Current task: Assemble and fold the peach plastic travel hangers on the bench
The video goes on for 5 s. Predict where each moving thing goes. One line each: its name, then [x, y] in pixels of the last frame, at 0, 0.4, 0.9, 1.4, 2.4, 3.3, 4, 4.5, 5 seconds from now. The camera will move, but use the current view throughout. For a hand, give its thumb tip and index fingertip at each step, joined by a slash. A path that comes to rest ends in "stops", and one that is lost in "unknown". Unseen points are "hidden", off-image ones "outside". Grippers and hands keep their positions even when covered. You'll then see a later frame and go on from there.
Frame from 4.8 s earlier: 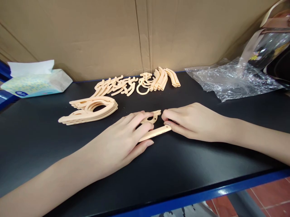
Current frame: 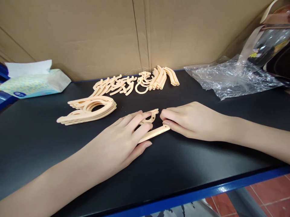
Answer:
left hand: [148, 139]/[150, 134] [148, 140]/[151, 133] [148, 140]/[151, 133] [148, 139]/[151, 132] [147, 135]/[149, 121] [147, 137]/[150, 126] stops

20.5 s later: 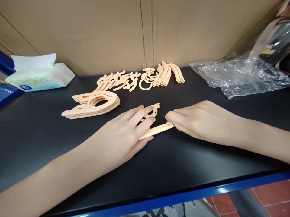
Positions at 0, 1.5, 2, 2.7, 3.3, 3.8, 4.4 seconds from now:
right hand: [174, 119]/[179, 126] [170, 121]/[170, 124] [170, 122]/[169, 124] [170, 122]/[170, 125] [170, 122]/[168, 124] stops

